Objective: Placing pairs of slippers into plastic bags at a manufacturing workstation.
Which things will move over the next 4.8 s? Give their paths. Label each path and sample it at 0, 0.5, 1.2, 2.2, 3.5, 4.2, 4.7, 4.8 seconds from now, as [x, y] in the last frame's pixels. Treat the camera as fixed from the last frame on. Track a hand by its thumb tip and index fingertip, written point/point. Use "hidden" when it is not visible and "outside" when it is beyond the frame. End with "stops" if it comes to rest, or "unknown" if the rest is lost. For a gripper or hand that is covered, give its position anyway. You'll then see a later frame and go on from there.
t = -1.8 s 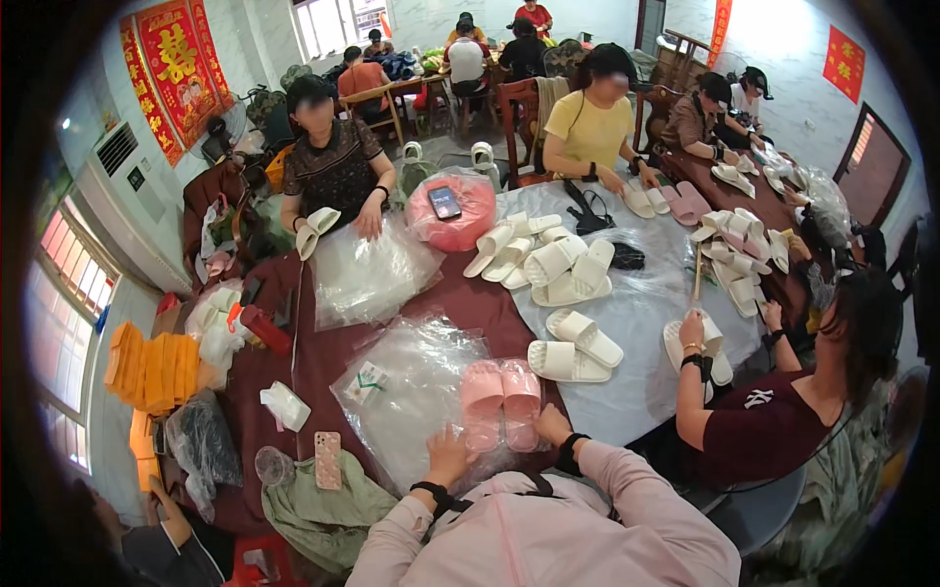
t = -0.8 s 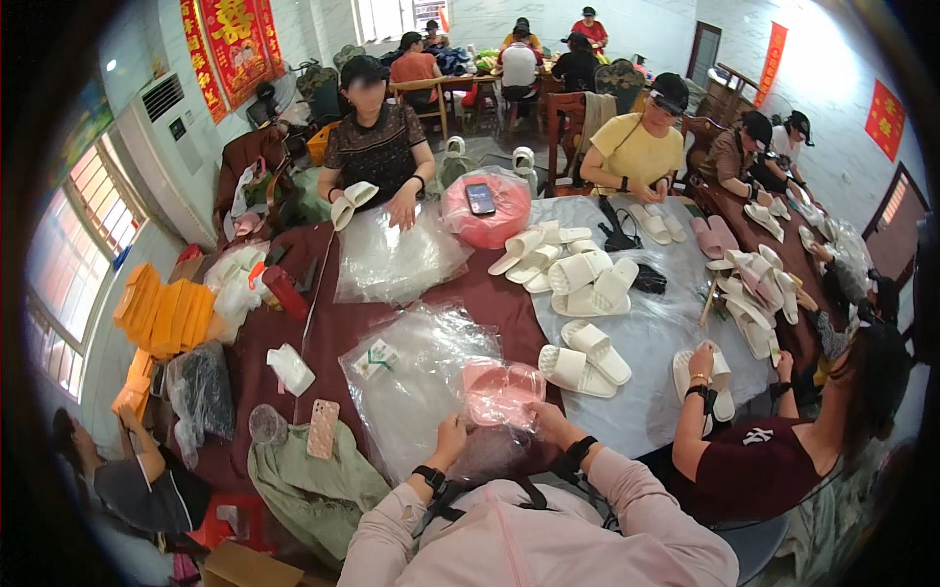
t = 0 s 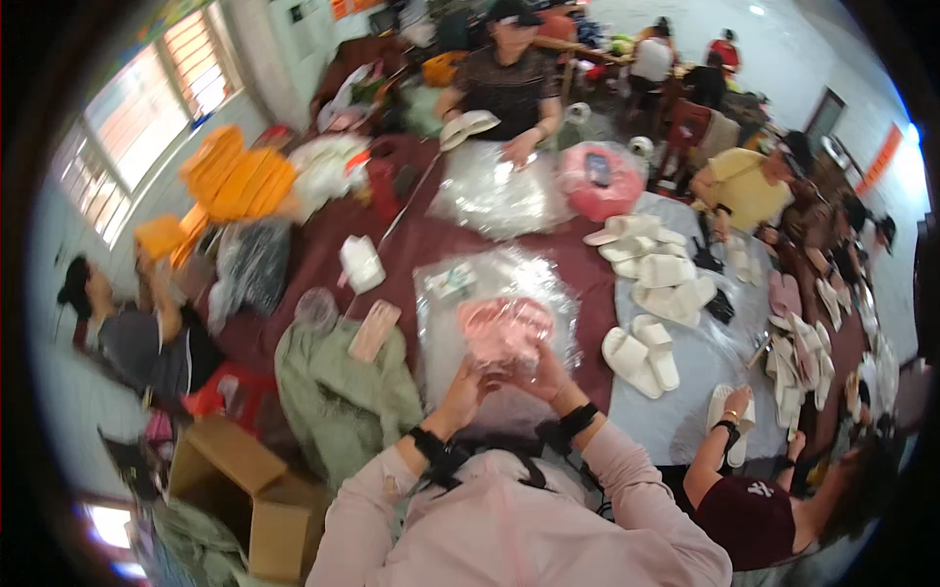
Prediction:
pink slippers in clear plastic bag: [504, 333] [448, 357] [448, 399] [390, 451] hidden hidden hidden hidden
green woven sack: [345, 393] [345, 393] [334, 406] [317, 423] [384, 403] [389, 376] [394, 348] [394, 348]
left hand: [485, 361]/[495, 353] [435, 415]/[439, 403] [429, 449]/[429, 432] [385, 507]/[387, 500] [397, 404]/[399, 389] [482, 386]/[482, 360] [486, 398]/[490, 374] [486, 398]/[489, 376]
right hand: [531, 337]/[503, 340] [475, 371]/[459, 371] [462, 436]/[461, 420] [392, 453]/[396, 448] [440, 441]/[430, 422] [628, 367]/[648, 361] [628, 350]/[643, 351] [626, 346]/[639, 347]

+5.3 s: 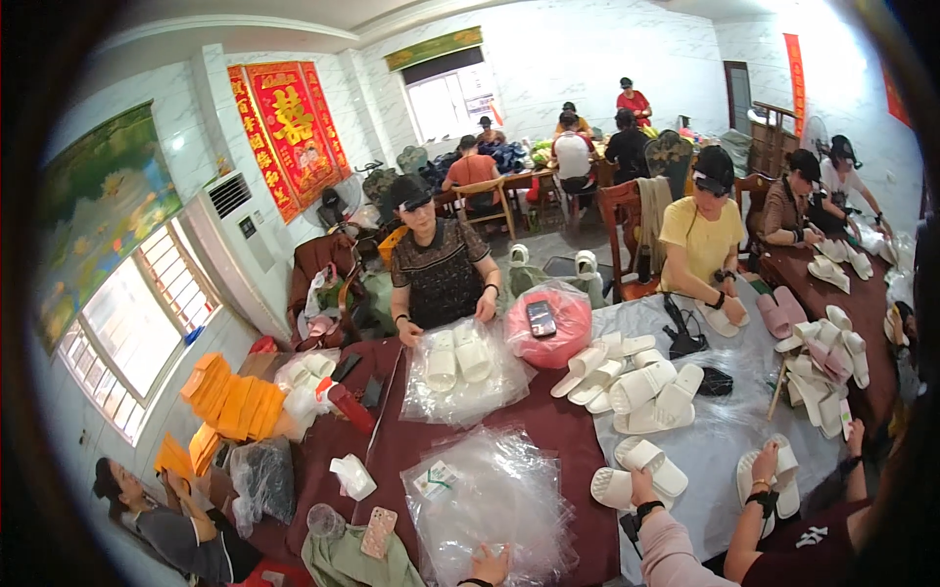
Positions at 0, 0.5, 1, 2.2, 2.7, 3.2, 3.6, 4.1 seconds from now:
pair of white slippers: [640, 475] [636, 504] [624, 528] [595, 523] [589, 521] [561, 568] [580, 581] [557, 543]
left hand: [506, 565]/[504, 543] [508, 561]/[511, 546] [502, 565]/[507, 546] [506, 585]/[512, 561] [499, 580]/[509, 562] [503, 547]/[510, 542] [511, 541]/[519, 530] [511, 553]/[524, 537]
right hand: [631, 469]/[632, 463] [634, 500]/[634, 494] [633, 514]/[628, 511] [593, 514]/[603, 511] [602, 512]/[598, 512] [569, 566]/[572, 558] [585, 566]/[591, 571] [552, 526]/[553, 530]

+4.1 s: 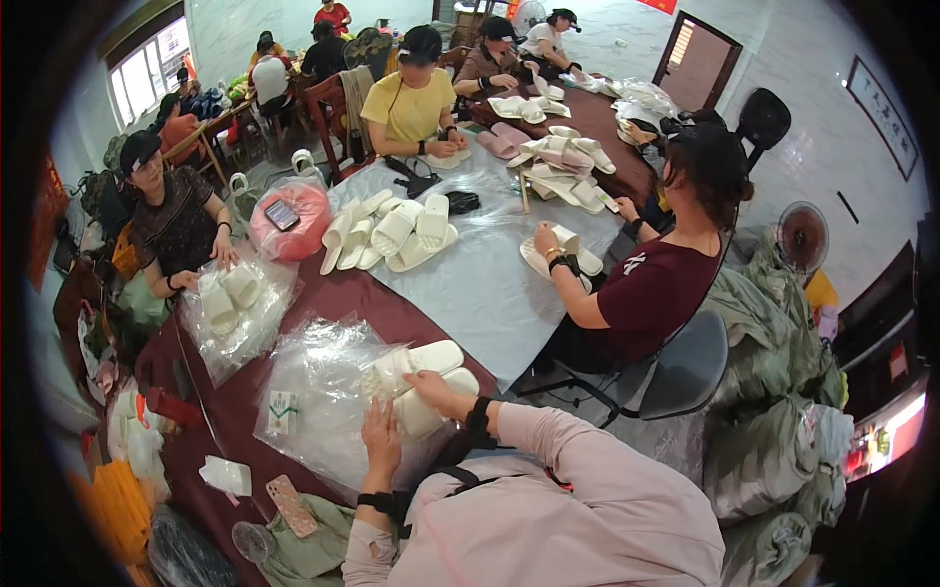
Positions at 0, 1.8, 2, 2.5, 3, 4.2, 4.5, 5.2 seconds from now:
pair of white slippers: [421, 387] [414, 394] [412, 395] [427, 439] [374, 479] outside outside hidden
clear plastic bag: [345, 399] [406, 411] [410, 412] [440, 439] [398, 482] outside outside hidden
green woven sack: [308, 543] [308, 543] [308, 543] [308, 543] [308, 543] [347, 571] [345, 574] [358, 580]
left hand: [396, 420]/[392, 399] [396, 422]/[396, 415] [393, 438]/[386, 418] [451, 453]/[420, 426] [465, 501]/[424, 463] [453, 547]/[438, 542] [467, 558]/[466, 555] [474, 548]/[456, 533]
right hand: [404, 373]/[409, 381] [429, 365]/[416, 356] [439, 371]/[428, 355] [476, 410]/[461, 374] [459, 449]/[430, 431] [404, 586]/[385, 583] outside/[375, 584] [445, 519]/[437, 507]

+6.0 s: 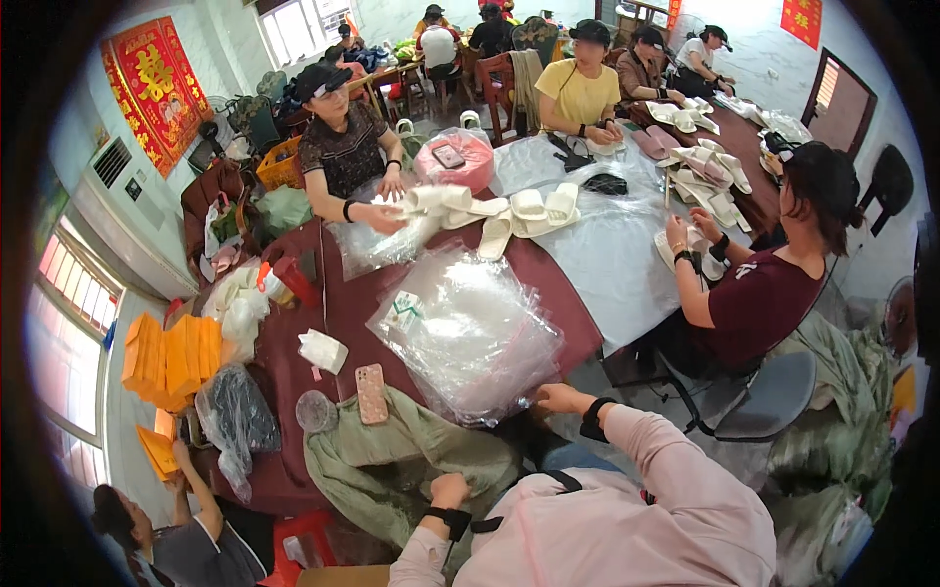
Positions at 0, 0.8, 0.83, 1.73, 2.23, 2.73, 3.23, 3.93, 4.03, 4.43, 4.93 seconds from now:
pair of white slippers: [687, 249] [687, 249] [687, 249] [604, 267] [590, 287] [575, 296] [557, 354] [552, 349] [562, 345] [551, 340] [567, 328]
clear plastic bag: [468, 332] [468, 328] [466, 326] [462, 328] [464, 329] [457, 326] [456, 318] stops
green woven sack: [404, 467] [372, 419] stops
left hand: [476, 485]/[460, 482] [488, 383]/[472, 366] [487, 385]/[471, 366] [487, 382]/[475, 367] [480, 383]/[477, 364] [482, 385]/[474, 363] [505, 400]/[502, 383] [487, 375]/[482, 369] [493, 385]/[487, 371] [481, 388]/[477, 370] [490, 350]/[490, 343]
right hand: [539, 403]/[540, 395] [549, 319]/[546, 312] [546, 316]/[544, 309] [599, 262]/[624, 248] [592, 291]/[591, 285] [591, 285]/[580, 287] [551, 347]/[556, 356] [543, 362]/[553, 367] [547, 359]/[556, 362] [536, 360]/[544, 358] [550, 338]/[560, 341]

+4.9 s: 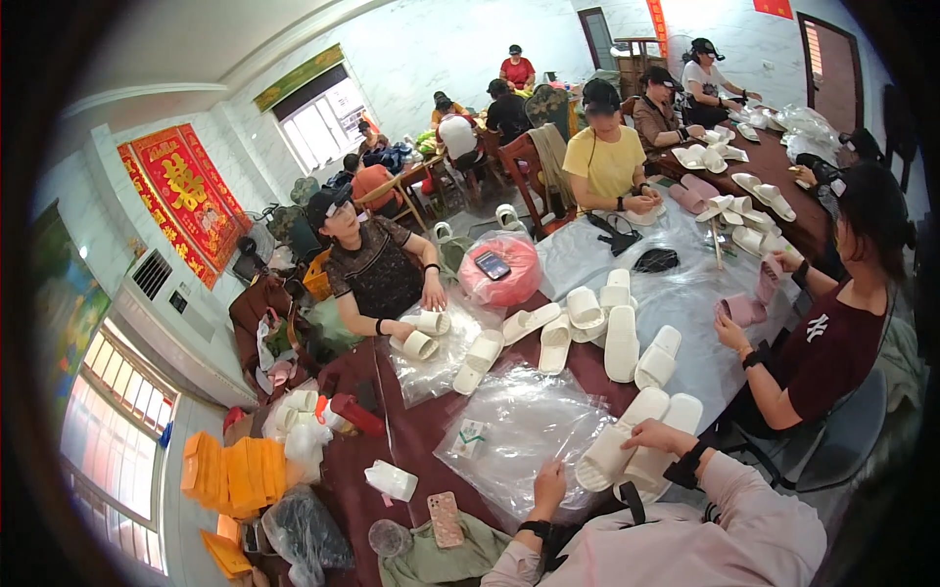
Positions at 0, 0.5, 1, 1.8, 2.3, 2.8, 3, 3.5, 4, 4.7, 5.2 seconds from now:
pair of white slippers: [639, 439] [618, 459] [595, 445] [592, 442] [590, 441] [566, 450] [571, 449] [566, 451] [563, 439] stops
clear plastic bag: [524, 440] [524, 439] [525, 444] [533, 446] [534, 443] [529, 445] [536, 443] [530, 447] [533, 447] [539, 445] [545, 446]
left hand: [562, 465]/[562, 457] [583, 467]/[585, 452] [585, 469]/[588, 452] [573, 465]/[543, 450] [563, 477]/[552, 453] [546, 488]/[529, 467] [551, 488]/[529, 478] [549, 488]/[548, 481] [553, 489]/[549, 479] [560, 480]/[549, 481] [553, 488]/[546, 485]
right hand: [622, 449]/[632, 447] [610, 436]/[603, 443] [581, 435]/[568, 445] [598, 416]/[574, 419] [596, 408]/[573, 412] [567, 459]/[558, 454] [584, 491]/[565, 475] [597, 495]/[561, 485] [573, 489]/[552, 473] [606, 485]/[591, 456] [596, 480]/[586, 451]

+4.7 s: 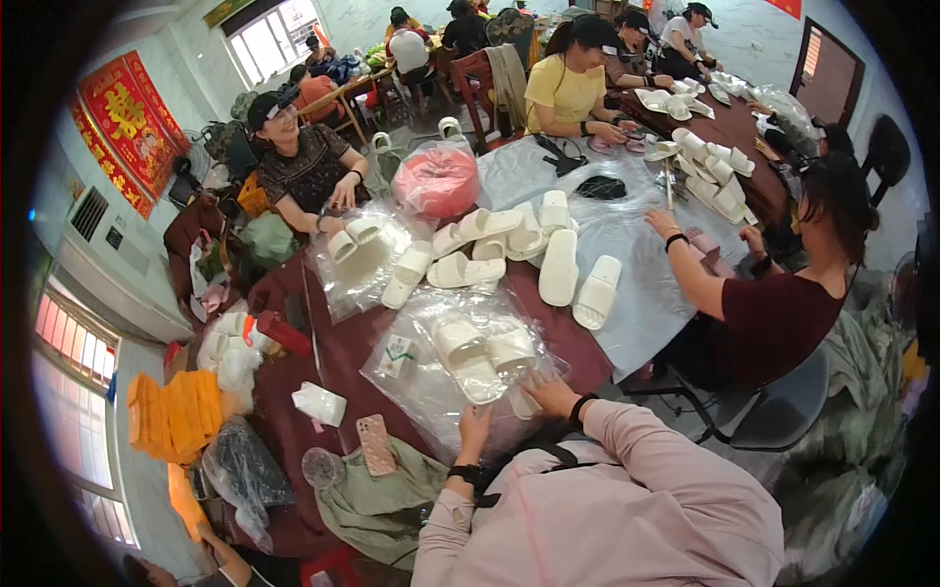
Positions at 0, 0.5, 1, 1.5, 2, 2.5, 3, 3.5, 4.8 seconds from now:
pair of white slippers: [486, 360] [488, 359] [474, 339] [481, 388] [459, 394] [495, 406] [494, 394] [481, 425] [428, 552]
clear plastic bag: [467, 370] [473, 370] [477, 358] [481, 392] [472, 397] [504, 410] [503, 399] [490, 427] [443, 563]
green woven sack: [379, 502] [379, 502] [379, 502] [379, 502] [379, 502] [379, 502] [379, 502] [408, 522] [392, 532]
left hand: [489, 408]/[478, 409] [482, 416]/[475, 412] [418, 360]/[432, 362] [403, 367]/[421, 368] [516, 403]/[525, 405] [604, 460]/[605, 469] [535, 478]/[514, 469] [483, 513]/[456, 512] [544, 524]/[537, 500]
right hand: [536, 416]/[521, 384] [526, 409]/[515, 378] [530, 357]/[533, 331] [557, 350]/[554, 342] [554, 394]/[557, 332] [569, 443]/[559, 434] [540, 423]/[532, 415] [536, 446]/[531, 431] [472, 536]/[436, 533]

